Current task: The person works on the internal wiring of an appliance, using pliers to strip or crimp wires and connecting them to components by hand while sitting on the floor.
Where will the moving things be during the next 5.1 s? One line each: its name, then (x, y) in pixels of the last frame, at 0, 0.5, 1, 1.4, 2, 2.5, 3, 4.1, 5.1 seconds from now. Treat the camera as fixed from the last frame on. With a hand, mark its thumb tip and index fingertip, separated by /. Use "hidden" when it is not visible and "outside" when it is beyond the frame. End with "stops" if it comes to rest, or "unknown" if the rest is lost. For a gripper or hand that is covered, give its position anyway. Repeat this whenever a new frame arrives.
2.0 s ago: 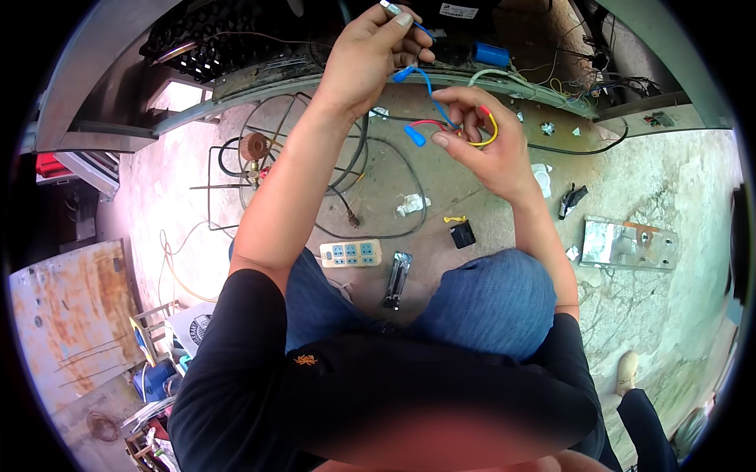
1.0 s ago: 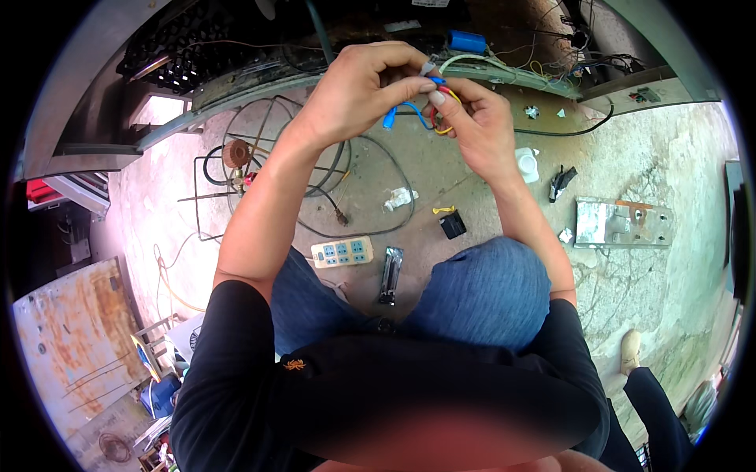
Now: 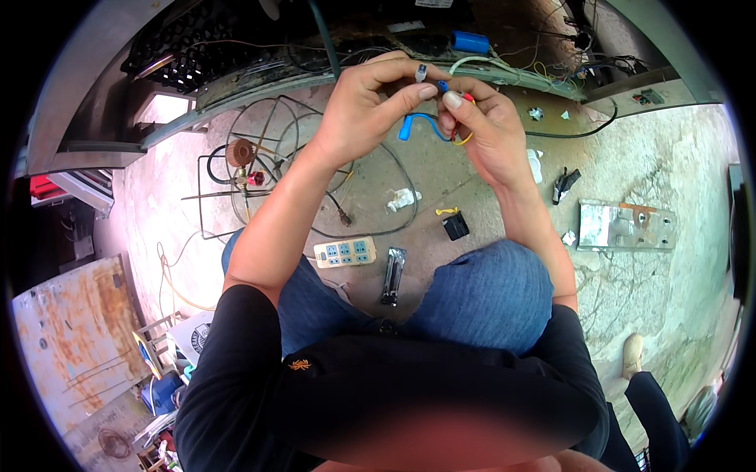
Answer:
white cable with red, yellow and blue leads: (449, 130) (454, 128) (444, 130) (445, 132) (443, 136) (450, 135) (421, 113) (440, 127) (426, 126)
blue wire with clear-sleeved terminal: (421, 73) (436, 92) (427, 104) (428, 106) (430, 92) (432, 80) (403, 50) (439, 89) (428, 91)
pliers with worn green handles: hidden hidden hidden hidden hidden hidden (542, 286) (530, 164) (464, 149)
left hand: (431, 89)/(442, 74) (431, 104)/(432, 92) (418, 114)/(419, 98) (424, 114)/(413, 113) (436, 111)/(420, 118) (453, 102)/(455, 92) (412, 68)/(418, 63) (441, 105)/(437, 92) (426, 102)/(429, 91)
right hand: (449, 94)/(437, 91) (463, 102)/(456, 86) (456, 104)/(454, 88) (451, 105)/(449, 90) (454, 103)/(442, 94) (476, 93)/(450, 94) (578, 257)/(580, 266) (531, 214)/(519, 217) (503, 189)/(483, 212)

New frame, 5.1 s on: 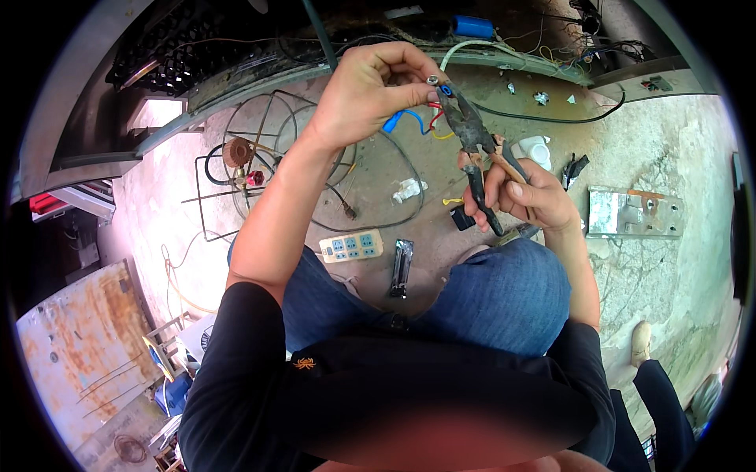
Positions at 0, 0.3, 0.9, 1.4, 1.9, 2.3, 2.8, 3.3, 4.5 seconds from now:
white cable with red, yellow and blue leads: (432, 118) (432, 118) (432, 116) (451, 103) (439, 110) (439, 113) (434, 107) (442, 100) (435, 112)
blue wire with clear-sleeved terminal: (432, 80) (432, 81) (435, 78) (439, 67) (443, 76) (441, 81) (432, 77) (437, 75) (450, 73)
pliers with worn green handles: (475, 144) (474, 144) (474, 142) (488, 117) (476, 126) (476, 128) (471, 120) hidden hidden
left hand: (431, 92)/(434, 80) (428, 94)/(434, 83) (437, 90)/(440, 77) (435, 74)/(423, 75) (439, 83)/(419, 98) (440, 84)/(422, 110) (432, 81)/(428, 101) (433, 80)/(433, 98) (427, 88)/(432, 74)
right hand: (516, 185)/(495, 207) (508, 184)/(491, 204) (502, 180)/(489, 202) (497, 162)/(483, 171) (484, 167)/(477, 177) (478, 177)/(480, 175) (476, 168)/(480, 160) (561, 279)/(566, 273) (436, 85)/(441, 59)

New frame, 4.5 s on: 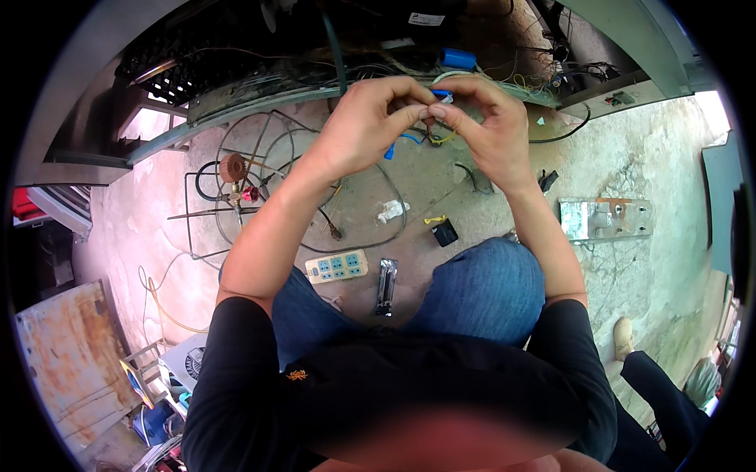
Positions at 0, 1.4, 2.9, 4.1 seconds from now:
white cable with red, yellow and blue leads: (432, 132) (427, 76) (347, 59) (358, 51)
blue wire with clear-sleeved terminal: (446, 99) (437, 49) hidden hidden
left hand: (427, 111)/(430, 100) (375, 32)/(390, 31) (292, 66)/(289, 55) (317, 11)/(324, 7)
right hand: (436, 108)/(440, 87) (444, 75)/(438, 63) (338, 44)/(337, 40) (390, 99)/(387, 89)

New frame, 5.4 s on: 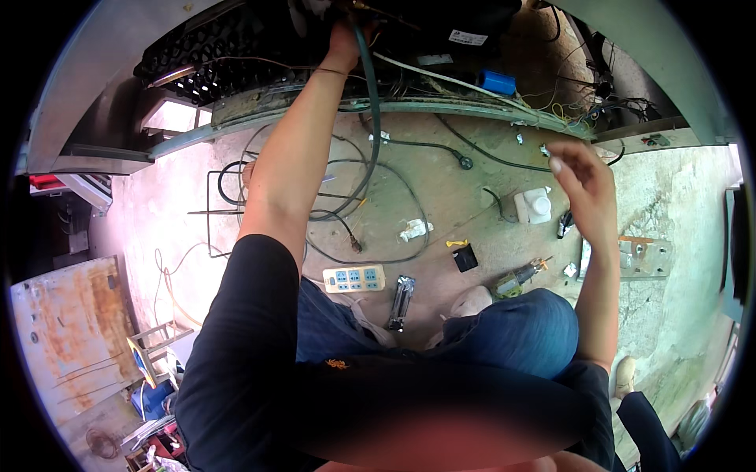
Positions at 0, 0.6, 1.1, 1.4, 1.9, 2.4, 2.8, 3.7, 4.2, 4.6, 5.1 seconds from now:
white cable with red, yellow and blue leads: (399, 64) (415, 67) (409, 66) (412, 67) (411, 64) (413, 65) (406, 63) (409, 67) (413, 61) stops
left hand: (378, 25)/(380, 16) (390, 26)/(394, 20) (387, 19)/(394, 14) (391, 24)/(395, 19) (392, 22)/(392, 10) (388, 10)/(395, 6) (390, 22)/(390, 11) (392, 20)/(395, 8) (390, 14)/(396, 5) stops
right hand: (557, 168)/(553, 153) (460, 316)/(462, 293) (469, 322)/(469, 296) (480, 323)/(480, 297) (484, 323)/(483, 297) (485, 317)/(485, 292) (488, 312)/(487, 288) (478, 313)/(477, 288) (477, 325)/(476, 299) (486, 326)/(485, 299) (486, 325)/(486, 297)

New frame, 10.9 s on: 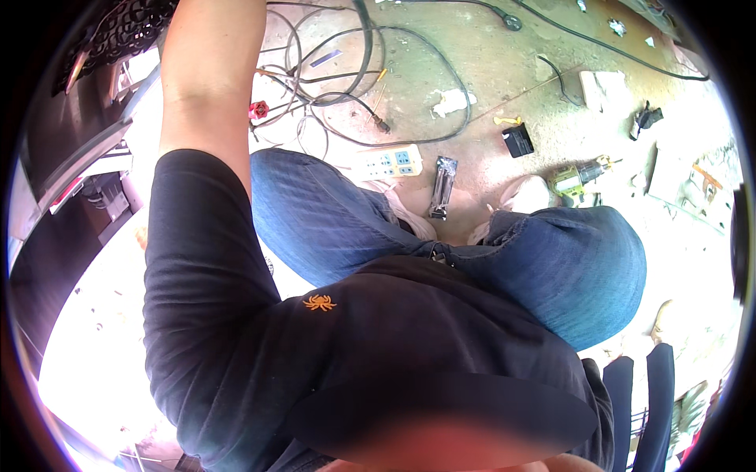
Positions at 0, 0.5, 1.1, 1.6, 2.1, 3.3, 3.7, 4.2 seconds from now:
pliers with worn green handles: hidden (593, 219) (619, 221) outside outside outside outside outside
right hand: (598, 216)/(600, 215) (592, 227)/(597, 226) (606, 222)/(607, 225) (508, 16)/outside outside outside outside outside

